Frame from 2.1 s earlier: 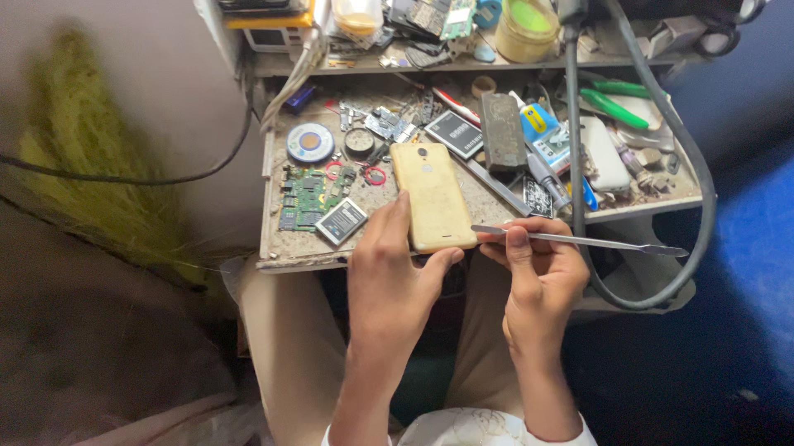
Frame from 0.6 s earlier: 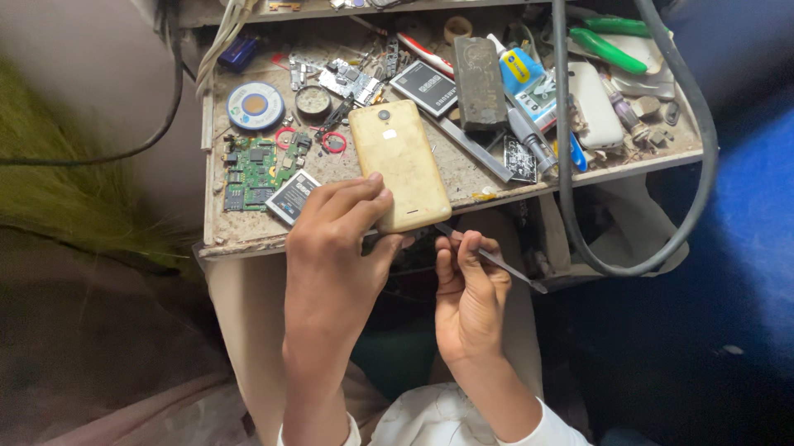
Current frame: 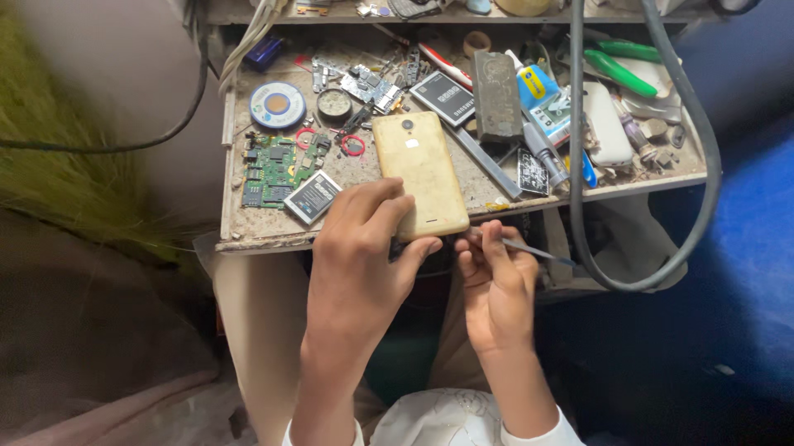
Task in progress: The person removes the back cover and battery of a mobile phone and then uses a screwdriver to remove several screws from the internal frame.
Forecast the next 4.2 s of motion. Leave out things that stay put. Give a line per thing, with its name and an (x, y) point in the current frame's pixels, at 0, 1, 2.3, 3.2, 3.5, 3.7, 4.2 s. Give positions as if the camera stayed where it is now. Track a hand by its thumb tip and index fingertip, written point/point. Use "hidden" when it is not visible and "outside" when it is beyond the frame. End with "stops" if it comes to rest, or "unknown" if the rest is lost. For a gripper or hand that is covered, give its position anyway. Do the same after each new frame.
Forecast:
white mobile phone body: (419, 175) (424, 174) (424, 174) (424, 174) (423, 144) (444, 150) (423, 200)
yellowed phone back cover with white inside: (419, 173) (424, 173) (424, 173) (424, 173) (448, 151) (469, 161) (453, 181)
flat metal pry tool: (521, 248) (453, 317) (441, 292) (471, 256) (493, 264) (513, 282) (521, 296)
left hand: (431, 245)/(408, 202) (455, 291)/(445, 274) (429, 327)/(432, 310) (404, 177)/(381, 151) (438, 167)/(444, 154) (459, 175)/(455, 140) (438, 201)/(441, 151)
right hand: (493, 229)/(484, 230) (438, 272)/(444, 247) (448, 332)/(433, 299) (433, 245)/(469, 180) (487, 212)/(490, 168) (502, 224)/(519, 182) (447, 273)/(477, 209)

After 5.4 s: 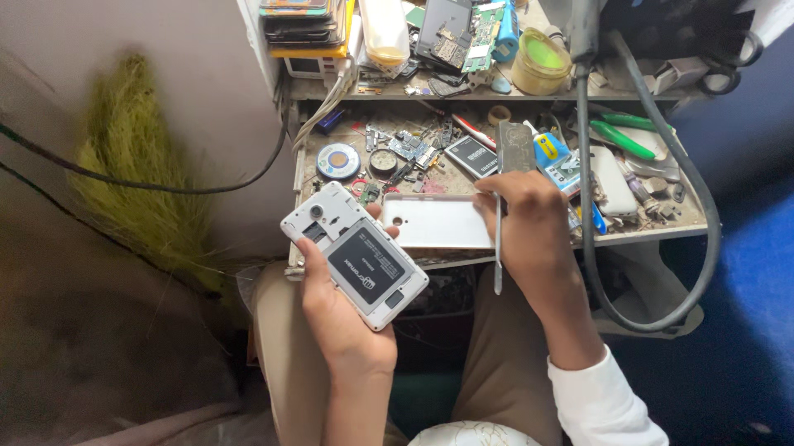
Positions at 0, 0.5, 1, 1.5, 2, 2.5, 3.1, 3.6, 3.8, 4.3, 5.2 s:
white mobile phone body: (355, 255) (428, 241) (421, 220) (423, 220) (425, 218) (428, 216) (436, 205) (439, 205) (447, 195) (454, 295) (450, 256)
yellowed phone back cover with white inside: (438, 223) (476, 224) stops
black Micromax battery with grey border: (365, 264) (431, 250) (426, 228) (426, 229) (428, 225) (430, 224) (437, 211) (440, 213) (450, 215) (461, 313) (455, 270)
flat metal pry tool: (499, 223) (616, 246) (748, 267) (576, 156) (518, 174) (498, 194) stops
grey precision screwdriver: (572, 217) (572, 217) (572, 217) (572, 217) (572, 217) (572, 217) (561, 217) (551, 218) (548, 218) (503, 300) (637, 301)
left hand: (297, 243)/(341, 205) (425, 243)/(395, 184) (436, 215)/(400, 179) (434, 231)/(394, 201) (430, 261)/(388, 230) (435, 258)/(400, 228) (427, 237)/(398, 205) (422, 242)/(382, 198) (433, 257)/(386, 208) (439, 313)/(453, 266) (381, 206)/(460, 188)
right hand: (479, 200)/(482, 187) (569, 203)/(567, 183) (667, 219)/(656, 197) (570, 170)/(585, 186) (523, 192)/(546, 202) (542, 200)/(555, 172) (551, 188)/(564, 182) (586, 158)/(588, 154) (567, 202)/(533, 226) (484, 320)/(472, 320) (602, 295)/(583, 286)

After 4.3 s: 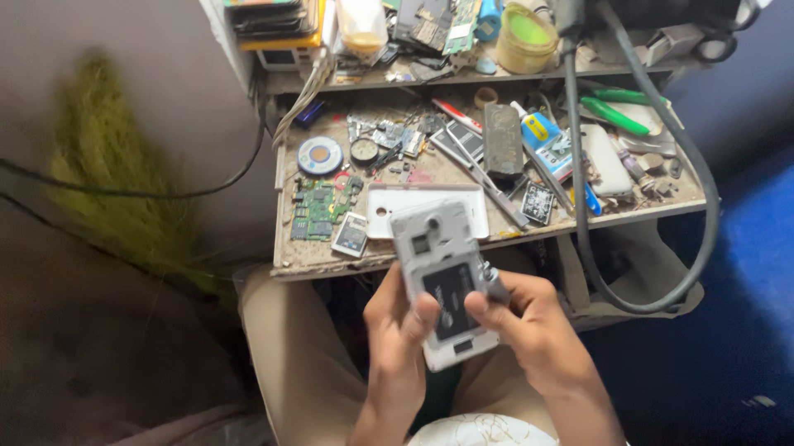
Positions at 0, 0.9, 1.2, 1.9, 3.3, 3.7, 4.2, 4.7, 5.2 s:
white mobile phone body: (444, 282) (437, 243) (446, 247) (446, 247) (448, 262) (442, 264) (440, 294) (435, 292) (427, 282)
black Micromax battery with grey border: (452, 300) (443, 257) (451, 259) (451, 260) (463, 262) (499, 318) (574, 376) (560, 324) (563, 285)
grey precision screwdriver: (494, 285) (630, 278) (540, 326) (509, 319) (517, 329) (541, 390) (638, 404) (612, 341) (603, 308)
left hand: (426, 302)/(441, 253) (363, 195)/(444, 171) (381, 195)/(461, 183) (387, 197)/(461, 191) (380, 212)/(454, 188) (369, 216)/(452, 185) (348, 246)/(449, 194) (341, 244)/(438, 196) (337, 239)/(431, 188)
right hand: (476, 306)/(464, 306) (593, 276)/(573, 267) (507, 292)/(502, 273) (510, 301)/(483, 281) (512, 278)/(505, 270) (532, 324)/(533, 317) (577, 375)/(587, 349) (537, 323)/(564, 312) (542, 298)/(562, 297)

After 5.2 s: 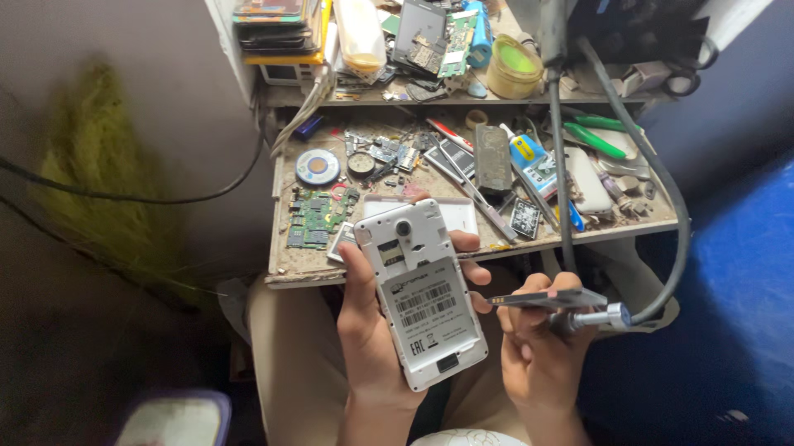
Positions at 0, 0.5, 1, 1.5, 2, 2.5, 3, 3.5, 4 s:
white mobile phone body: (421, 294) (413, 282) (421, 283) (434, 287) (434, 286) (440, 284) (442, 279) (408, 287) (223, 315)
black Micromax battery with grey border: (548, 299) (546, 304) (461, 314) (466, 302) (450, 300) (449, 305) (447, 298) (524, 259) (441, 195)
grey precision screwdriver: (586, 320) (606, 346) (536, 370) (545, 371) (531, 369) (529, 377) (516, 371) (589, 336) (473, 237)
left hand: (335, 251)/(425, 204) (335, 241)/(412, 193) (373, 256)/(418, 221) (396, 259)/(435, 220) (381, 254)/(444, 223) (381, 250)/(476, 232) (384, 241)/(474, 218) (345, 262)/(395, 220) (123, 346)/(172, 249)
right hand: (528, 310)/(548, 309) (545, 320)/(557, 315) (493, 310)/(492, 313) (490, 319)/(490, 306) (470, 337)/(470, 307) (467, 350)/(470, 313) (471, 348)/(471, 311) (577, 249)/(572, 237) (475, 217)/(458, 188)

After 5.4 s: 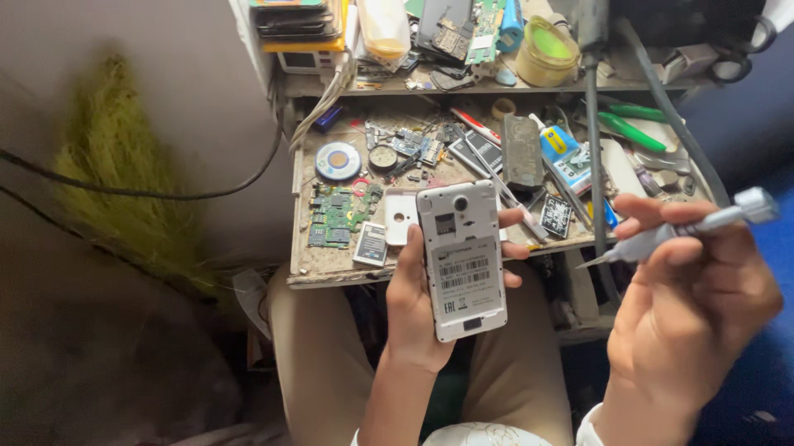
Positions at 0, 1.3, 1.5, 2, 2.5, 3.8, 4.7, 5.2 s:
white mobile phone body: (462, 260) (500, 276) (498, 274) (494, 256) (507, 237) (496, 267) (497, 288) (496, 287)
grey precision screwdriver: (676, 232) (594, 247) (594, 247) (576, 246) (585, 260) (577, 265) (594, 282) (596, 275)
left hand: (409, 224)/(472, 188) (460, 250)/(491, 196) (469, 249)/(490, 195) (483, 254)/(487, 203) (500, 256)/(498, 210) (488, 252)/(493, 207) (478, 254)/(502, 223) (472, 251)/(503, 218)
right hand: (664, 239)/(661, 219) (569, 252)/(650, 244) (574, 244)/(641, 248) (588, 228)/(579, 244) (598, 232)/(585, 256) (559, 260)/(575, 246) (561, 276)/(597, 260) (577, 268)/(599, 260)

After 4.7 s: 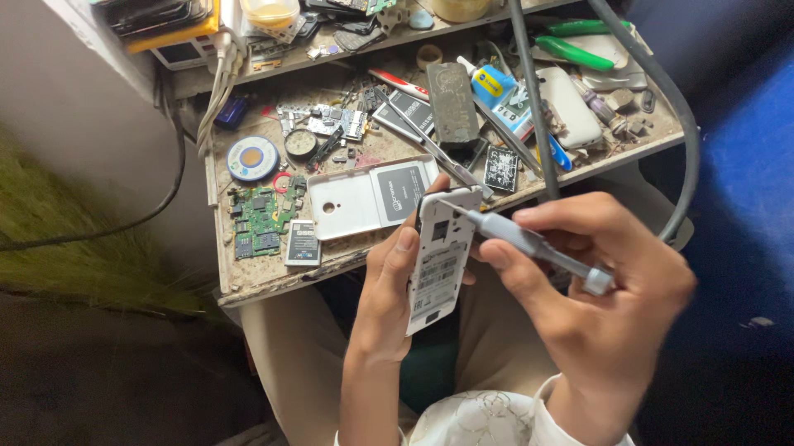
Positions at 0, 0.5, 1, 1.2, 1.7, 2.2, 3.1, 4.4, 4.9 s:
white mobile phone body: (442, 260) (439, 260) (307, 226) (331, 231) (357, 225) (309, 237) (305, 253) (285, 265) (341, 210)
yellowed phone back cover with white inside: (373, 197) (373, 197) (373, 197) (373, 197) (373, 197) (370, 199) (349, 206) (373, 191) (395, 187)
black Micromax battery with grey border: (401, 191) (401, 191) (401, 191) (401, 191) (401, 191) (400, 192) (350, 207) (340, 202) hidden
grey precision screwdriver: (527, 243) (534, 233) (463, 194) (439, 197) (442, 200) (422, 176) (368, 183) (449, 153) (525, 150)
tiny screw: hidden (448, 198) (393, 179) (364, 188) (376, 191) hidden hidden hidden hidden
left hand: (408, 230)/(443, 185) (399, 229)/(442, 181) (339, 209)/(272, 168) (343, 196)/(329, 170) (369, 190)/(364, 184) (316, 200)/(306, 197) (307, 214)/(302, 210) (276, 217)/(268, 209) (373, 174)/(363, 165)
right hand: (491, 243)/(530, 217) (511, 229)/(537, 213) (437, 192)/(449, 179) (414, 198)/(426, 185) (415, 201)/(426, 186) (418, 185)/(426, 168) (357, 188)/(364, 163) (410, 201)/(414, 172) (471, 187)/(483, 160)

